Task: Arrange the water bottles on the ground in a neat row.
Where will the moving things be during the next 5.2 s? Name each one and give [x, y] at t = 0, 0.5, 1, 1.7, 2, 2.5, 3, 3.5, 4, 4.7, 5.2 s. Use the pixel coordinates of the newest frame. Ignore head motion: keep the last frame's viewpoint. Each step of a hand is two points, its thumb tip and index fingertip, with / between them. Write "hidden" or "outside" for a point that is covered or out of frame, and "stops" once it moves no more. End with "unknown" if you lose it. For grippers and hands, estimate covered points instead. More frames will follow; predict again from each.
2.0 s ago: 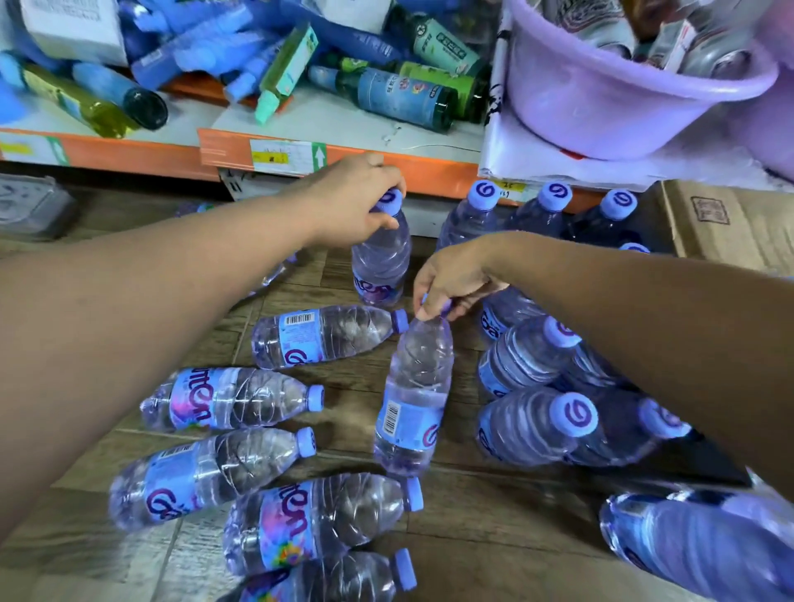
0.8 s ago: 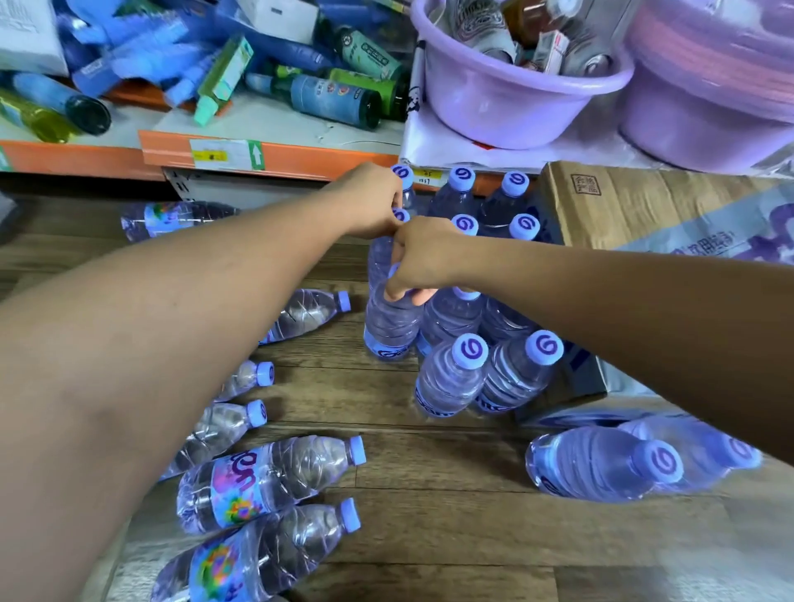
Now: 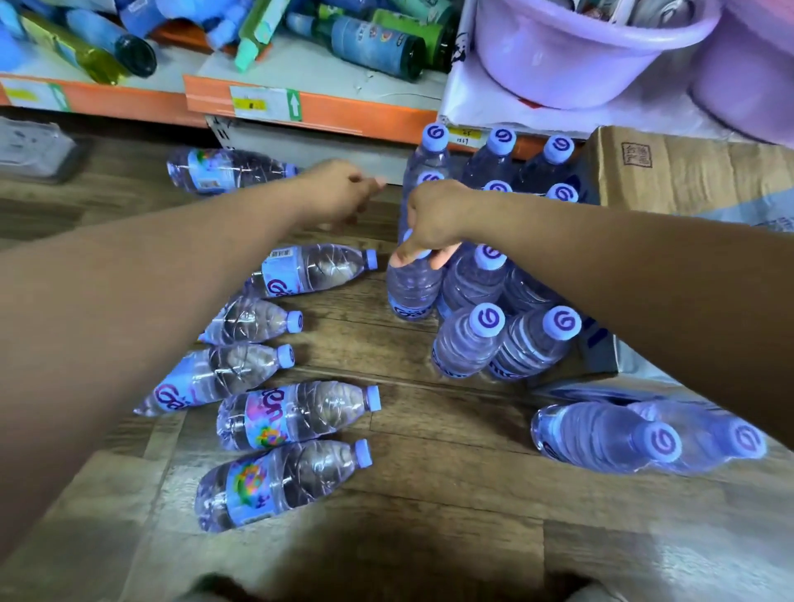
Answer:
clear water bottle with blue cap: [414, 279] [397, 280] [391, 265] stops
clear water bottle with blue cap: [213, 376] [213, 376] [213, 376] [241, 394] [172, 397] [196, 382] [222, 371] [255, 370] [274, 360] [276, 275] [283, 170]
clear water bottle with blue cap: [295, 413] [295, 413] [295, 413] [288, 419] [292, 401] [393, 354] [399, 351] [395, 355] [394, 331] stops
clear water bottle with blue cap: [279, 483] [279, 483] [279, 483] [279, 483] [279, 483] [279, 483] [279, 483] [279, 483] [276, 489] [306, 447] [304, 195]
left hand: [388, 177]/[376, 206] [314, 276]/[303, 262] [292, 303]/[294, 275] [281, 367]/[288, 355] [245, 354]/[244, 331] [223, 333]/[181, 317] [238, 335]/[231, 305] [261, 347]/[258, 310] [283, 326]/[275, 302] [304, 224]/[308, 186] [280, 111]/[301, 94]
right hand: [389, 263]/[417, 239] [394, 272]/[427, 253] [344, 389]/[353, 375] [344, 392]/[348, 391] [314, 353]/[313, 350] [391, 333]/[374, 314] [418, 323]/[395, 319] [398, 325]/[368, 314] [340, 490]/[325, 438] [285, 421]/[277, 406] [329, 132]/[329, 123]

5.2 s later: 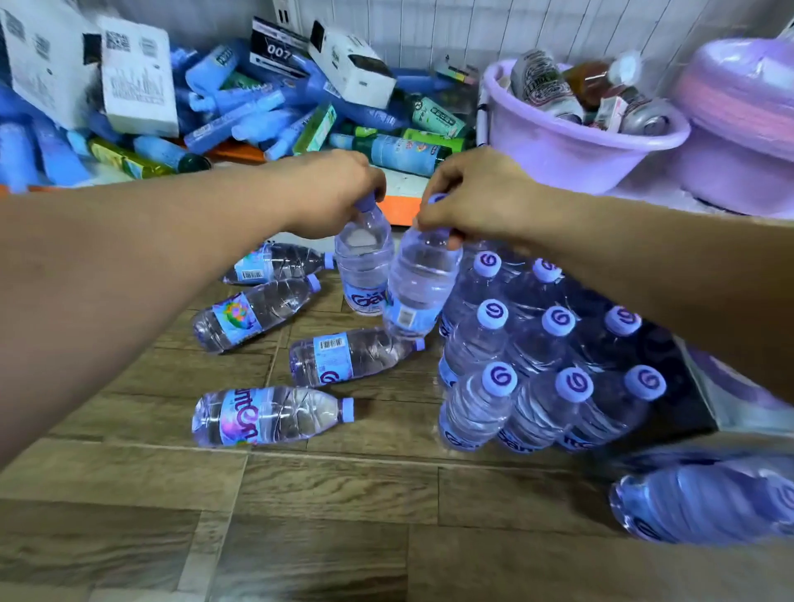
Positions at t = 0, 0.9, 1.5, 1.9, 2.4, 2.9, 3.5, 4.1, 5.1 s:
clear water bottle with blue cap: [351, 355] [351, 355] [351, 355] [343, 357] [325, 329] [414, 315] [433, 315] [425, 268] [419, 277]
clear water bottle with blue cap: [365, 257] [378, 272] [372, 262] [322, 256] [307, 263] [337, 301] [411, 343] [428, 354] [411, 334]
clear water bottle with blue cap: [422, 276] [420, 271] [419, 239] stops
left hand: [361, 208]/[376, 193] [368, 238]/[378, 227] [358, 228]/[370, 215] [311, 226]/[326, 212] [292, 241]/[309, 227] [330, 262]/[349, 245] [409, 307]/[417, 293] [414, 323]/[440, 311] [306, 314]/[299, 268]
right hand: [419, 223]/[426, 215] [412, 233]/[432, 219] [408, 264]/[417, 270] [399, 365]/[390, 334] [354, 308]/[366, 298] [400, 277]/[400, 264] [417, 279]/[417, 262] [433, 277]/[409, 252] [366, 307]/[343, 275]

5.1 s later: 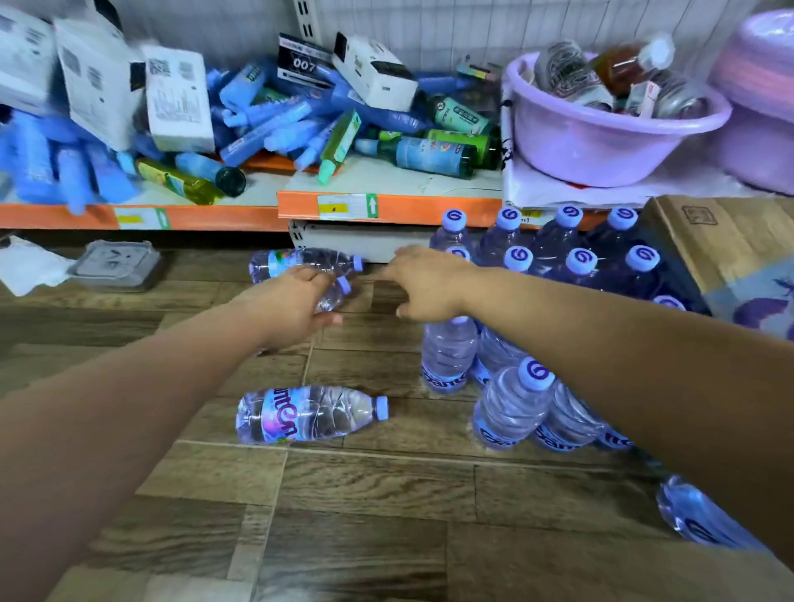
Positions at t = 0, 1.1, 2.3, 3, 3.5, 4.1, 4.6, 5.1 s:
clear water bottle with blue cap: [309, 415] [317, 422] [415, 412] [450, 407] stops
clear water bottle with blue cap: [325, 295] [284, 323] [337, 389] [397, 418] [382, 414] [324, 375] [321, 350] [323, 354]
clear water bottle with blue cap: [301, 263] [301, 263] [301, 263] [301, 263] [301, 263] [301, 263] [293, 264] [288, 275]
left hand: [341, 313]/[333, 269] [337, 337]/[349, 308] [337, 349]/[334, 328] [401, 367]/[385, 347] [387, 372]/[370, 349] [346, 304]/[328, 289] [326, 306]/[318, 310] [327, 312]/[321, 315]
right hand: [398, 305]/[375, 274] [360, 435]/[352, 381] [410, 377]/[394, 385] [447, 382]/[441, 353] [444, 386]/[441, 352] [379, 287]/[383, 284] [348, 285]/[341, 248] [327, 303]/[336, 282]

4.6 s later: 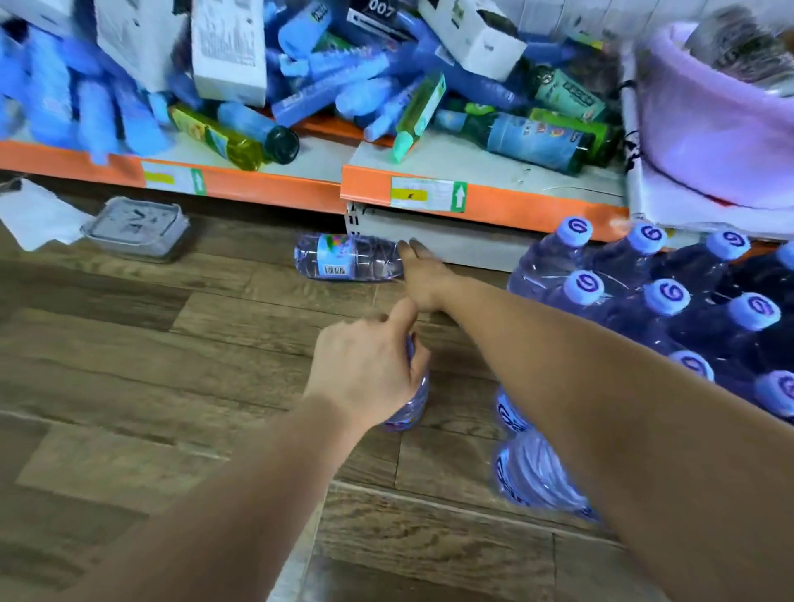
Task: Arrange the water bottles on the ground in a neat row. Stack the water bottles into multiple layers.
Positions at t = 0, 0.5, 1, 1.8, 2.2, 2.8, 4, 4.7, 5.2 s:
clear water bottle with blue cap: [407, 395] [407, 398] [407, 395] [457, 334] [457, 329] [495, 316] [586, 357] stops
clear water bottle with blue cap: [351, 258] [342, 270] [441, 272] [489, 282] [492, 281] [505, 246] [495, 232] stops
clear water bottle with blue cap: [707, 512] [707, 512] [707, 512] [707, 512] [707, 512] [707, 512] [707, 512] [725, 512] outside
clear water bottle with blue cap: [748, 514] [748, 514] [748, 514] [748, 514] [748, 514] [748, 514] [748, 514] [756, 497] outside
left hand: [411, 332]/[396, 332] [410, 338]/[397, 337] [444, 302]/[421, 294] [494, 275]/[470, 258] [451, 292]/[465, 273] [520, 260]/[487, 235] [643, 278]/[622, 203] outside outside
right hand: [412, 290]/[405, 243] [383, 307]/[393, 282] [440, 233]/[434, 222] [489, 229]/[482, 211] [494, 230]/[479, 212] [504, 227]/[485, 212] [714, 326]/[705, 253] outside outside

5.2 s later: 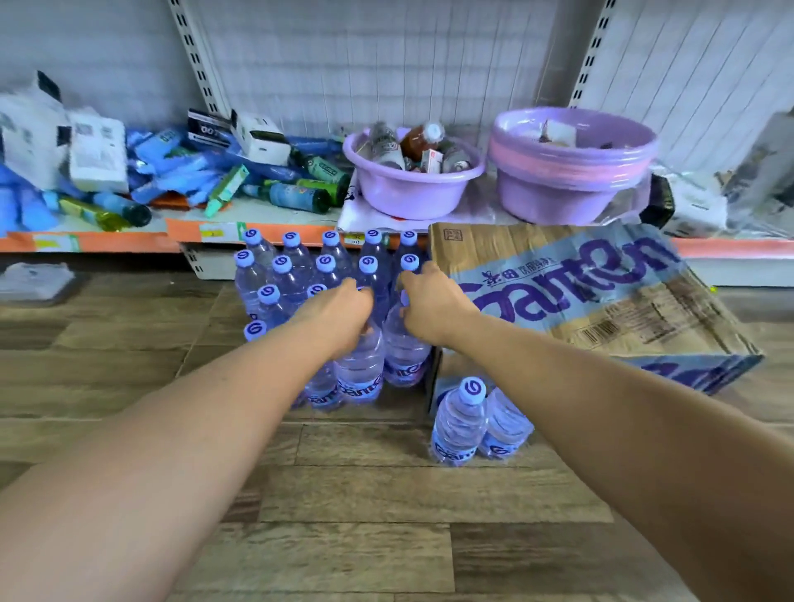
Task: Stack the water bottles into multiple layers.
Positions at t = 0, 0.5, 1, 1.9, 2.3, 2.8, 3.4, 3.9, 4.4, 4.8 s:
clear water bottle with blue cap: [258, 334] [258, 334] [258, 334] [258, 334] [258, 334] [258, 334] [271, 381] [309, 492] [447, 490] [464, 482]
clear water bottle with blue cap: [323, 389] [323, 389] [323, 389] [323, 389] [323, 389] [323, 389] [315, 382] [371, 482] [503, 494] [518, 473]
clear water bottle with blue cap: [359, 357] [447, 246] [667, 328] [573, 426] [579, 429] hidden hidden [582, 414] stops
clear water bottle with blue cap: [406, 344] [549, 220] [777, 318] [634, 420] [629, 423] [628, 418] stops
left hand: [365, 318]/[356, 300] [482, 169]/[454, 158] [694, 262]/[671, 259] [587, 403]/[566, 369] [605, 411]/[586, 368] [273, 321]/[263, 300] [261, 365]/[262, 346] [311, 463]/[314, 439] [459, 468]/[451, 447] [484, 461]/[471, 438]
right hand: [409, 303]/[406, 292] [530, 135]/[511, 127] [752, 254]/[722, 239] [644, 387]/[615, 370] [620, 389]/[603, 360] [360, 338]/[355, 300] [297, 372]/[291, 351] [358, 461]/[356, 435] [510, 480]/[495, 452] [540, 459]/[522, 426]

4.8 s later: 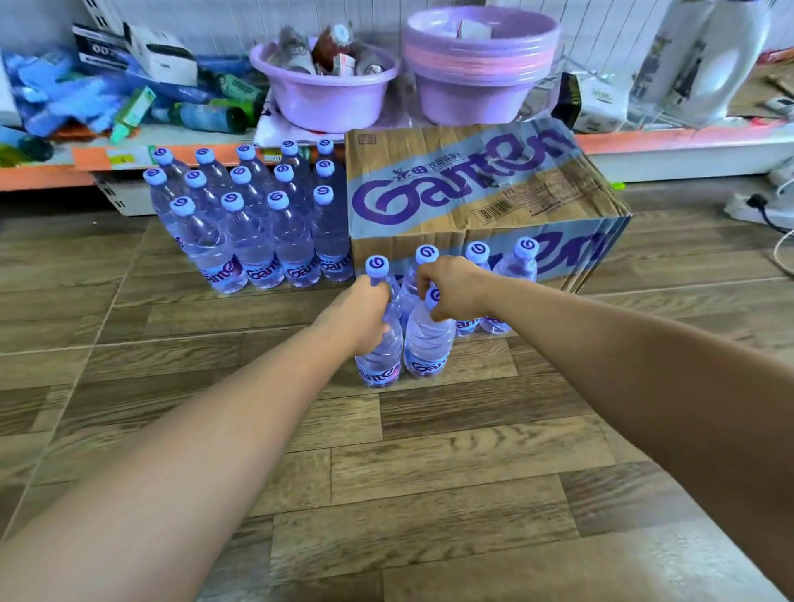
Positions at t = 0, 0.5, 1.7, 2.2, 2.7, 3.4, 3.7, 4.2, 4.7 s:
clear water bottle with blue cap: [293, 240] [293, 240] [293, 240] [293, 240] [289, 255] [268, 161] [402, 136] [509, 283] [476, 330]
clear water bottle with blue cap: [331, 235] [331, 235] [331, 235] [331, 235] [324, 249] [329, 133] [482, 120] [586, 269] [536, 318]
left hand: [387, 320]/[377, 304] [387, 308]/[376, 289] [278, 253]/[270, 218] [277, 228]/[285, 182] [272, 228]/[272, 210] [271, 77]/[255, 55] [421, 53]/[403, 39] [546, 236]/[530, 212] [494, 300]/[499, 280]
right hand: [434, 312]/[421, 290] [432, 306]/[418, 288] [309, 232]/[317, 210] [313, 213]/[312, 185] [311, 219]/[310, 203] [312, 33]/[302, 23] outside [580, 203]/[578, 197] [535, 282]/[526, 270]

